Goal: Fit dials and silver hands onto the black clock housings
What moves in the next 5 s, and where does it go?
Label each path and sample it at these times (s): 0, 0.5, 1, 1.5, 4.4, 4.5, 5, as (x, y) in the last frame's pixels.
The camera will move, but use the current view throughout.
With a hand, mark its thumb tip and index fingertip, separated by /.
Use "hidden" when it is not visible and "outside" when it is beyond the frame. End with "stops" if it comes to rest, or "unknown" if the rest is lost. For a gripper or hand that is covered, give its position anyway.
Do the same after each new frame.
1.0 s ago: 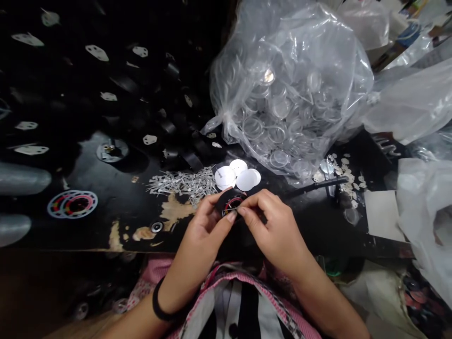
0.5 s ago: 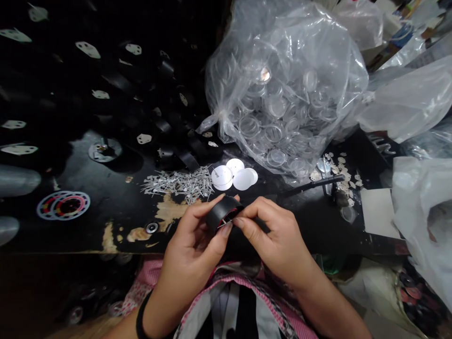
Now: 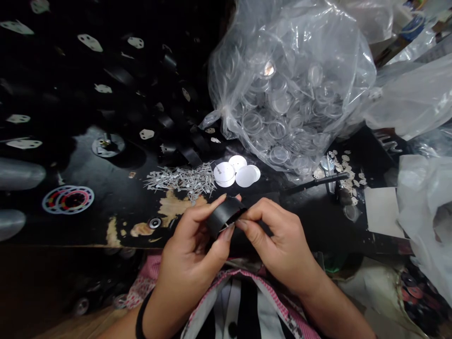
black clock housing with dial: (225, 215) (223, 216) (237, 208) (258, 214) (255, 207) (251, 205) (245, 200)
thin black rod tool: (316, 183) (316, 183) (325, 180) (325, 178) (330, 193) stops
left hand: (230, 228)/(231, 207) (230, 224)/(226, 199) (241, 206)/(240, 203) (272, 211)/(262, 212) (248, 204)/(250, 192) (244, 203)/(248, 192) (241, 197)/(243, 191)
right hand: (238, 220)/(243, 233) (235, 218)/(240, 234) (354, 176)/(350, 168) (343, 166)/(334, 161) (272, 216)/(264, 213) (256, 212)/(252, 211) (248, 202)/(248, 207)

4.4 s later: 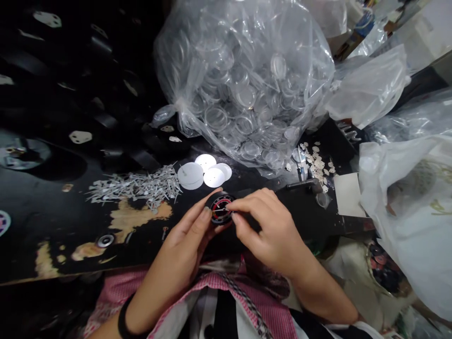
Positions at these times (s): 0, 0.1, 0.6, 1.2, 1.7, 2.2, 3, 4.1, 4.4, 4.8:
black clock housing with dial: (221, 208) (218, 207) (212, 201) (211, 197) (216, 197) (220, 210) hidden hidden hidden hidden
black clock housing: hidden hidden hidden hidden hidden hidden hidden (173, 201) (178, 219) (169, 217)
clear round clock cover: hidden hidden hidden (250, 163) (237, 173) (222, 211) hidden hidden hidden hidden
left hand: (213, 206)/(218, 192) (209, 206)/(216, 193) (205, 199)/(210, 191) (207, 195)/(211, 185) (202, 191)/(218, 190) (224, 214)/(221, 188) (74, 252)/(49, 216) (179, 233)/(155, 197) (180, 216)/(185, 200) (156, 203)/(174, 199)
right hand: (238, 216)/(229, 214) (222, 214)/(219, 212) (214, 203)/(217, 209) (244, 169)/(237, 166) (239, 175)/(231, 164) (223, 181)/(223, 200) (160, 217)/(163, 227) (165, 215)/(173, 198) (188, 214)/(185, 205) (216, 182)/(217, 165)

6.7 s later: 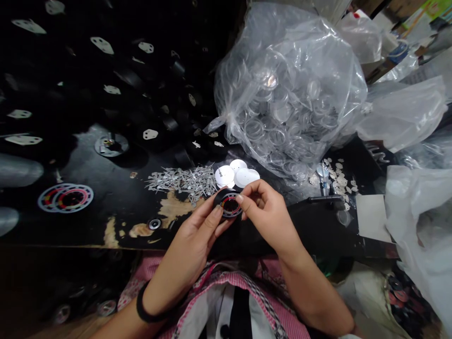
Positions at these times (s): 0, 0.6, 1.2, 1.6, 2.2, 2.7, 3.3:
black clock housing: (228, 203) (227, 212) (183, 205) (197, 197) (204, 198) (204, 198) (223, 197)
white-backed printed dial: (230, 204) (227, 214) (182, 206) (196, 197) (204, 199) (204, 199) (223, 198)
silver clock hand: (221, 173) (221, 173) (217, 175) (221, 193) (230, 193) (224, 205) (225, 203)
left hand: (223, 204)/(226, 192) (228, 210)/(230, 199) (184, 201)/(185, 193) (193, 193)/(202, 186) (200, 194)/(209, 194) (201, 194)/(211, 186) (227, 198)/(221, 190)
right hand: (235, 197)/(241, 199) (235, 205)/(236, 200) (220, 173)/(222, 174) (224, 199)/(225, 202) (231, 200)/(232, 201) (226, 207)/(229, 201) (231, 204)/(231, 209)

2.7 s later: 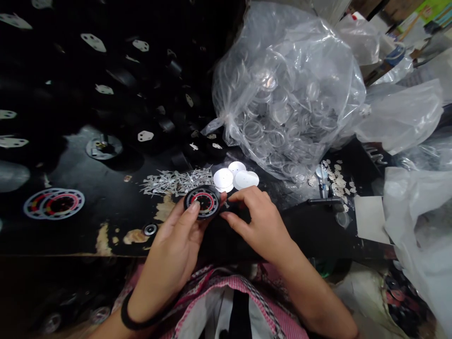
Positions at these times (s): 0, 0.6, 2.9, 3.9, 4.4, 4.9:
black clock housing: (203, 202) (223, 201) (266, 221) (257, 214) (257, 216) (254, 209)
white-backed printed dial: (203, 203) (223, 202) (266, 221) (257, 211) (257, 216) (254, 209)
silver clock hand: (223, 209) (224, 208) hidden hidden (260, 215) (257, 209)
left hand: (200, 198)/(210, 189) (226, 202)/(221, 194) (264, 220)/(267, 218) (261, 212)/(262, 214) (249, 211)/(258, 210) (248, 201)/(254, 198)
right hand: (225, 211)/(228, 204) (231, 208)/(230, 213) (333, 196)/(331, 195) (271, 219)/(268, 233) (338, 192)/(328, 188) (315, 206)/(306, 202)

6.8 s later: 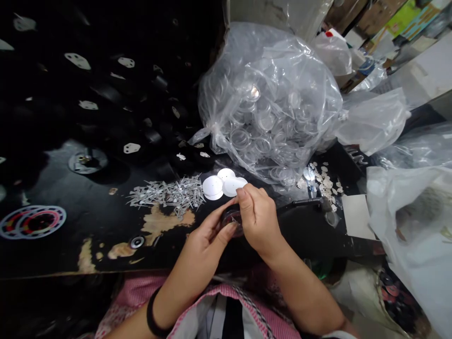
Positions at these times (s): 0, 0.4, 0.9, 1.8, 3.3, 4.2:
black clock housing: (232, 219) (177, 239) hidden hidden hidden hidden
black clock housing: (87, 160) (87, 160) (80, 160) (193, 217) (196, 215) (214, 224)
white-backed printed dial: (232, 221) (177, 240) hidden hidden hidden hidden
white-backed printed dial: (234, 186) (234, 186) (234, 186) (231, 185) (219, 210) (213, 227)
clear round clock cover: (233, 219) (177, 239) hidden hidden hidden hidden
left hand: (236, 218)/(236, 199) (179, 236)/(185, 218) (93, 179)/(70, 151) (176, 212)/(193, 205) (178, 210)/(194, 197) (213, 226)/(215, 210)
right hand: (239, 187)/(235, 205) (175, 202)/(186, 226) (174, 227)/(177, 241) (233, 185)/(231, 179) (222, 210)/(224, 207) (219, 220)/(226, 214)

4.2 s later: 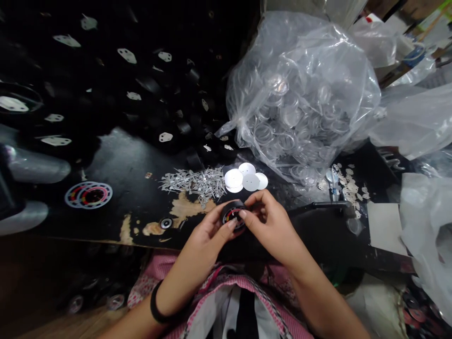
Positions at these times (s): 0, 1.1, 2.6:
black clock housing: (234, 217) (166, 204) (196, 203)
white-backed printed dial: (234, 218) (170, 204) (197, 204)
left hand: (236, 218)/(236, 203) (179, 202)/(183, 195) (198, 203)/(200, 193)
right hand: (242, 212)/(247, 208) (210, 199)/(216, 200) (229, 203)/(231, 206)

